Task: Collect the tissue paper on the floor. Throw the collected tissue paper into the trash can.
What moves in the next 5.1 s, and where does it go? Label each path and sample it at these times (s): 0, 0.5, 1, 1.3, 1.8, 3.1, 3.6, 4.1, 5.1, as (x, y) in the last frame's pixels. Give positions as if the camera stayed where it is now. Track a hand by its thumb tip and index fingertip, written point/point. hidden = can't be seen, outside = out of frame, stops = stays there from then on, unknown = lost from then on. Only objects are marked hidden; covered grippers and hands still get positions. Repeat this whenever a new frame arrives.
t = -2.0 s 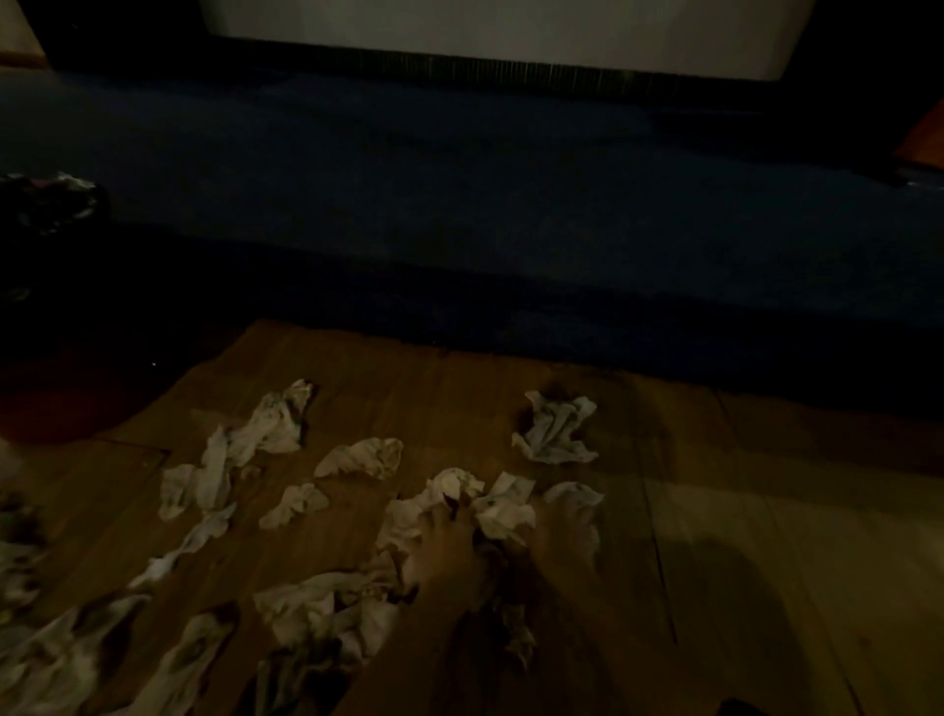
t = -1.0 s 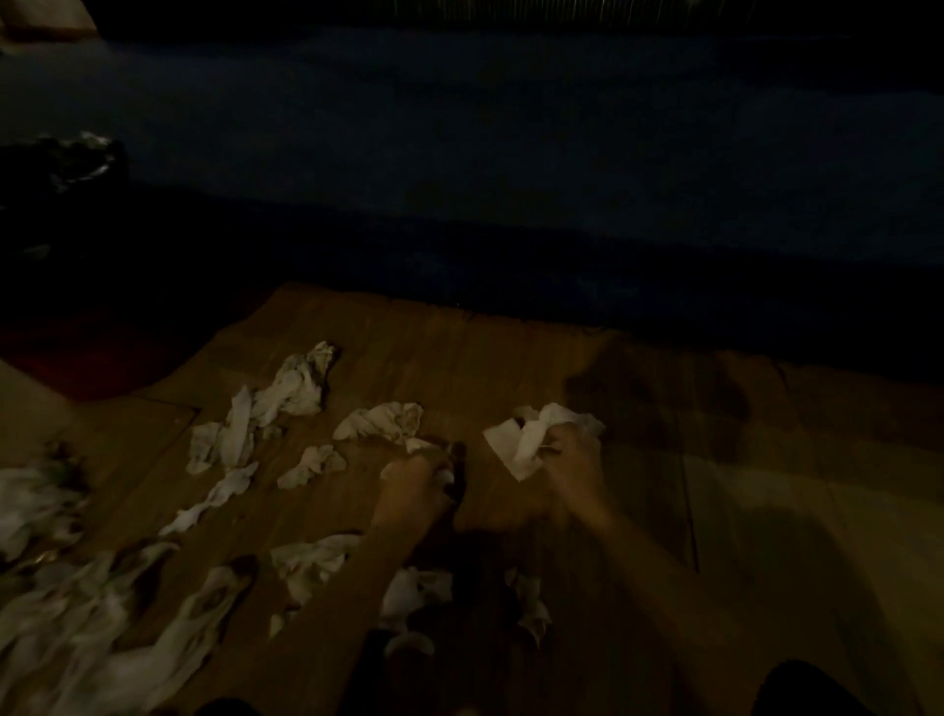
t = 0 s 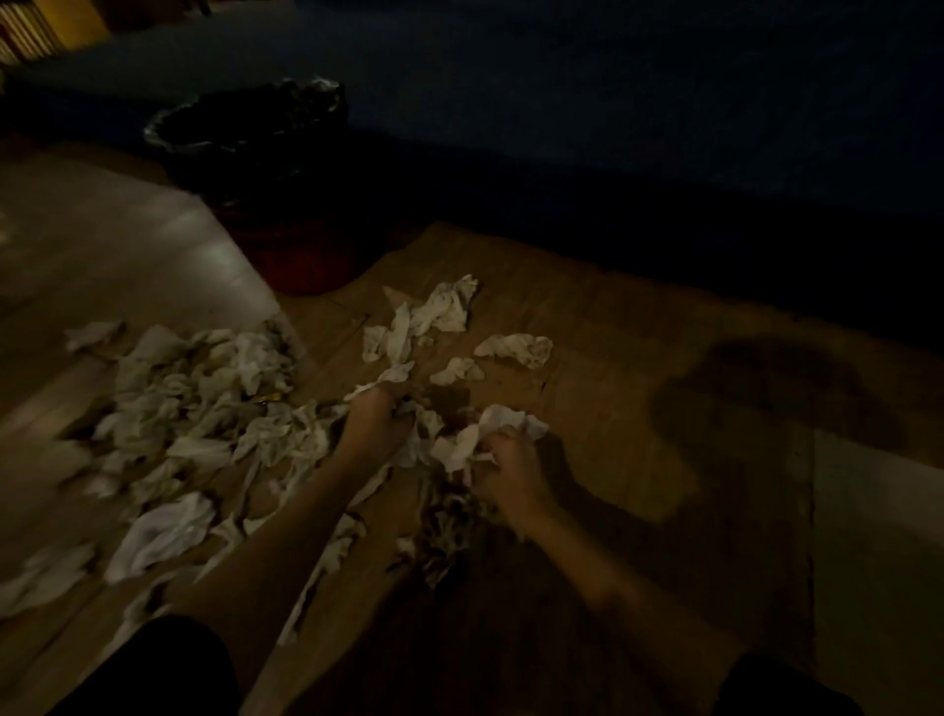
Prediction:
large bunch of white tissues: (487, 437) (438, 460) (502, 487) (408, 470) (216, 628) (278, 542) (318, 347) (194, 161) (253, 89)
bunch of crumpled tissues: (410, 425) (352, 477) (375, 473) (300, 482) (78, 693) (152, 622) (184, 326) (100, 181) outside
left hand: (399, 415)/(420, 405) (342, 487)/(355, 471) (373, 478)/(371, 463) (288, 482)/(300, 459) (59, 700)/(57, 694) (127, 617)/(132, 592) (174, 329)/(186, 304) (82, 176)/(103, 155) (186, 17)/outside
right hand: (474, 457)/(470, 451) (440, 483)/(452, 498) (520, 529)/(505, 517) (394, 500)/(395, 491) outside (312, 533)/(300, 525) (336, 332)/(343, 333) (211, 121)/(232, 145) (269, 56)/(274, 70)

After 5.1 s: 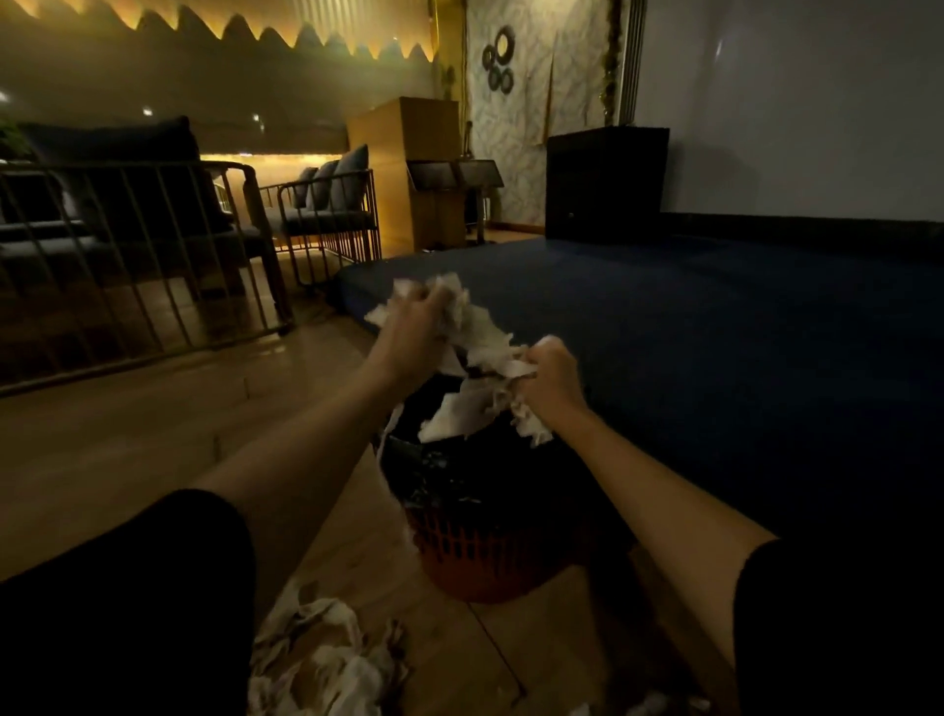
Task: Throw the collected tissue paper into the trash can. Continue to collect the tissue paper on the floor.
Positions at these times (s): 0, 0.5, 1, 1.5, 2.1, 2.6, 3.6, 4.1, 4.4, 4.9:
left hand: (449, 332)/(454, 300) (415, 415)/(433, 394) (492, 646)/(511, 612) outside outside outside outside outside outside outside
right hand: (517, 366)/(517, 383) (512, 419)/(503, 423) (581, 633)/(572, 605) outside outside outside outside outside outside outside

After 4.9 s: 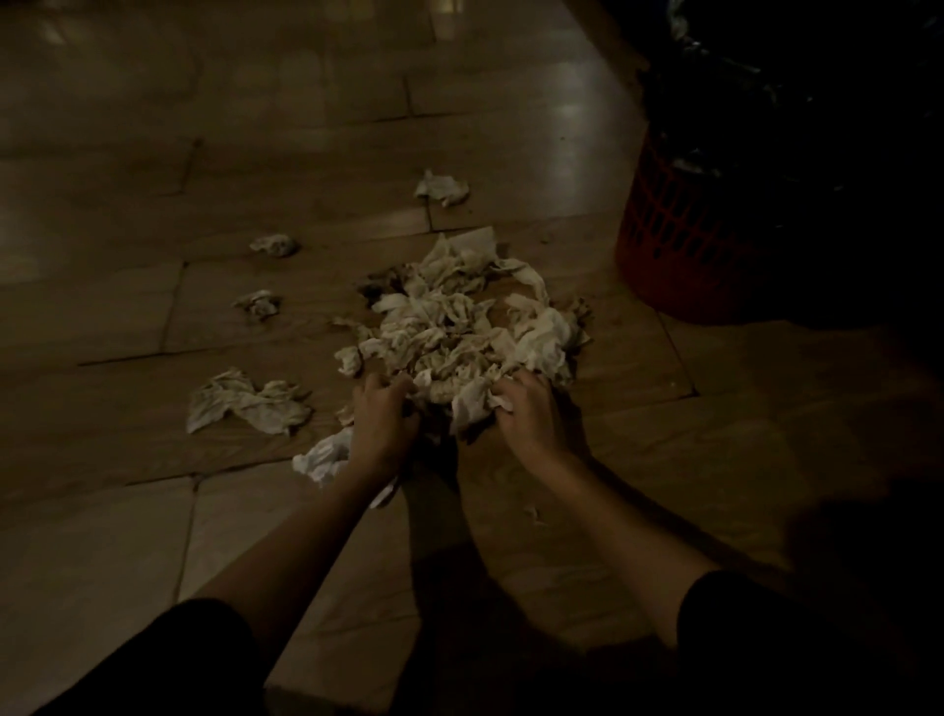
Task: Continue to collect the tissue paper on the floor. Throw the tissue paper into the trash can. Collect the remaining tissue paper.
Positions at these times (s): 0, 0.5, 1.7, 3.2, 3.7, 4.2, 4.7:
bundle of twisted tissues: (465, 396) (512, 334) outside hidden hidden hidden hidden
small wad of tissues: hidden hidden (571, 344) (483, 321) (452, 328) (371, 414) (363, 425)
wad of white tissues: hidden hidden hidden (524, 385) (558, 391) (542, 440) (509, 455)
left hand: (408, 411)/(411, 399) (445, 345)/(445, 351) outside (479, 344)/(478, 335) (444, 338)/(448, 337) (385, 450)/(403, 434) (359, 468)/(384, 463)
right hand: (504, 402)/(494, 391) (567, 318)/(558, 304) outside (531, 396)/(526, 394) (578, 388)/(562, 363) (553, 441)/(534, 424) (504, 457)/(499, 470)

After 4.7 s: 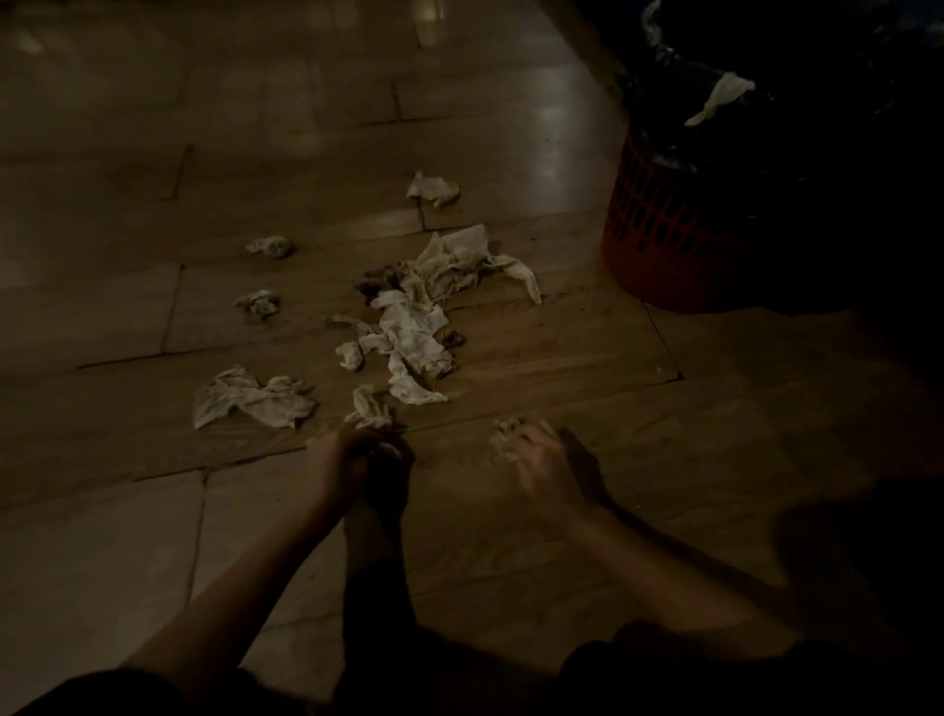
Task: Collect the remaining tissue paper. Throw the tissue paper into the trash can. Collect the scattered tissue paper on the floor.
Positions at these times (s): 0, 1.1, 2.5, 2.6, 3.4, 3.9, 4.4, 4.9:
small wad of tissues: (370, 413) (484, 126) hidden hidden hidden hidden hidden hidden
wad of white tissues: (509, 438) (540, 248) hidden hidden hidden hidden hidden hidden
clump of crumpled tissues: (454, 260) (454, 260) (454, 260) (454, 260) (428, 285) (602, 332) (553, 378) (577, 472)
stained tissue scraps: (383, 281) (383, 281) (383, 281) (383, 281) (387, 293) (468, 324) (445, 345) (469, 357)
left hand: (365, 456)/(390, 450) (458, 188)/(478, 177) (375, 99)/(387, 80) (367, 200)/(381, 174) (376, 293)/(387, 290) (462, 341)/(487, 320) (429, 355)/(443, 358) (450, 371)/(464, 368)
right hand: (505, 440)/(500, 454) (572, 198)/(548, 181) (467, 81)/(460, 72) (446, 163)/(447, 154) (421, 301)/(421, 278) (606, 341)/(620, 314) (553, 395)/(572, 364) (569, 495)/(583, 481)

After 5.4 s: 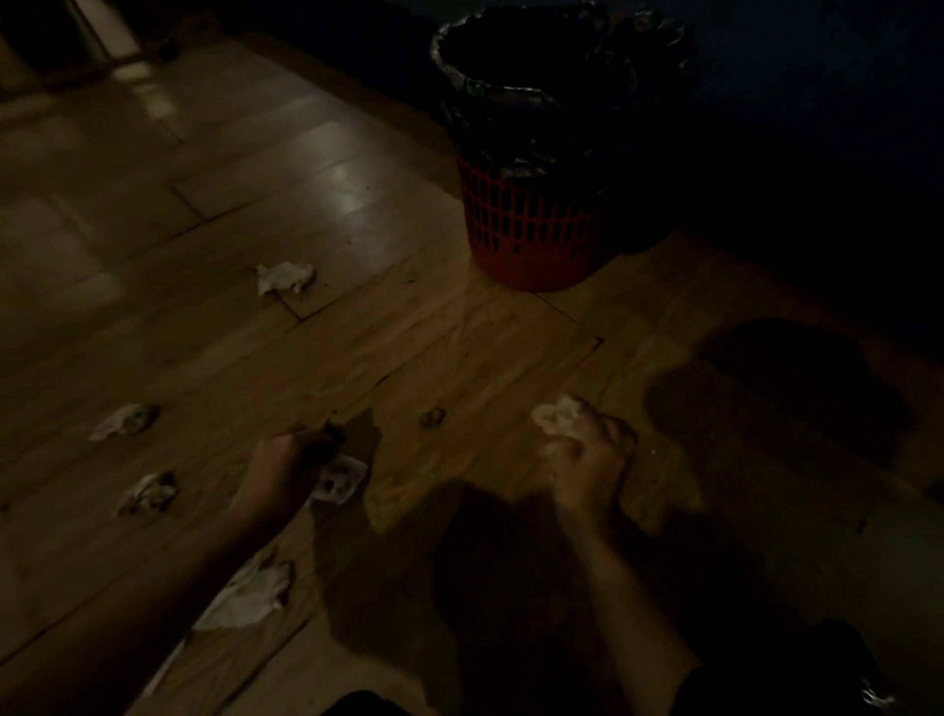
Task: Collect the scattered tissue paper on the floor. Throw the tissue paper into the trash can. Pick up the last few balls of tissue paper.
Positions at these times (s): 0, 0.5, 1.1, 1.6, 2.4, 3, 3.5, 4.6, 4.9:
clump of crumpled tissues: (586, 457) (594, 448) (382, 445) (261, 518) (313, 411) (553, 58) hidden hidden hidden
stained tissue scraps: (394, 436) (362, 451) (298, 478) (174, 571) (246, 420) outside hidden hidden hidden
flat wrinkled tissue: (243, 595) (243, 595) (243, 595) (173, 628) (264, 450) (503, 71) hidden hidden hidden

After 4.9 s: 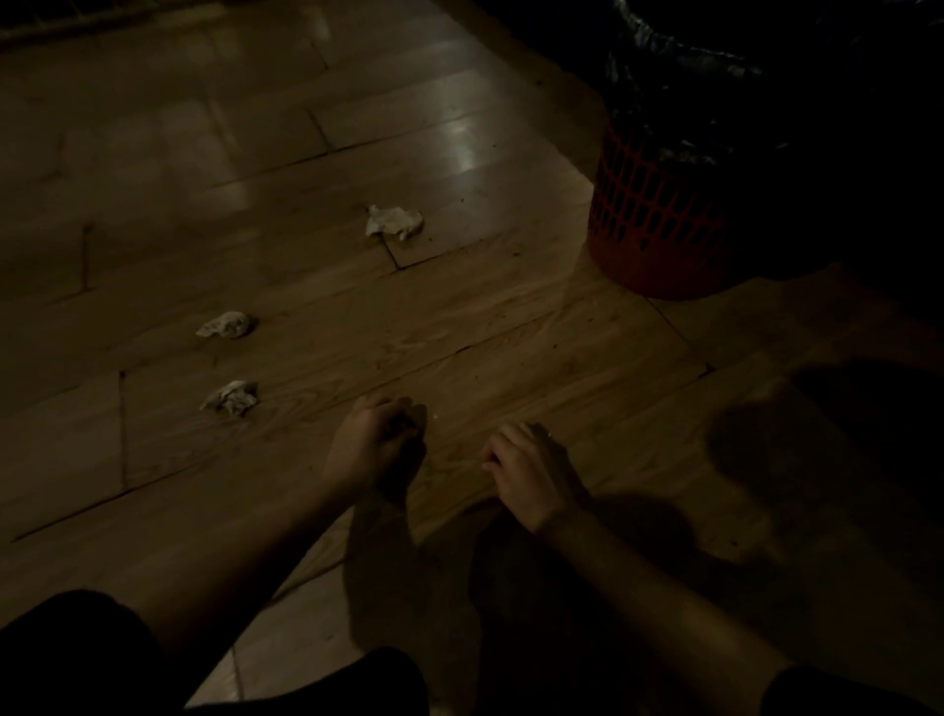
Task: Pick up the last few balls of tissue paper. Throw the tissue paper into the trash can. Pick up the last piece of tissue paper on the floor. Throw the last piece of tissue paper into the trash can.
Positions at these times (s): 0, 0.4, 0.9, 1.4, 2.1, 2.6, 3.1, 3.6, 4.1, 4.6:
crumpled white tissue piece: (394, 221) (394, 221) (394, 221) (394, 221) (394, 221) (394, 221) (362, 244) (223, 395) (435, 180) (803, 18)
small tissue ball: (226, 325) (226, 325) (226, 325) (226, 325) (226, 325) (226, 325) (226, 312) (143, 349) (404, 208) hidden
small stained tissue ball: (232, 397) (232, 397) (232, 397) (232, 397) (232, 397) (232, 397) (232, 397) (211, 411) (445, 189) (807, 62)
left hand: (410, 431)/(414, 422) (430, 416)/(436, 410) (430, 415)/(426, 399) (362, 397)/(355, 395) (688, 16)/outside (286, 260)/(291, 240) (224, 314)/(236, 312) (151, 355)/(162, 345) (403, 215)/(410, 221) outside
right hand: (482, 457)/(482, 453) (526, 428)/(522, 425) (555, 435)/(550, 433) (561, 395)/(549, 398) (771, 54)/(778, 48) (404, 203)/(395, 186) (364, 248)/(364, 250) (242, 405)/(227, 405) (470, 188)/(453, 182) (838, 19)/(819, 19)

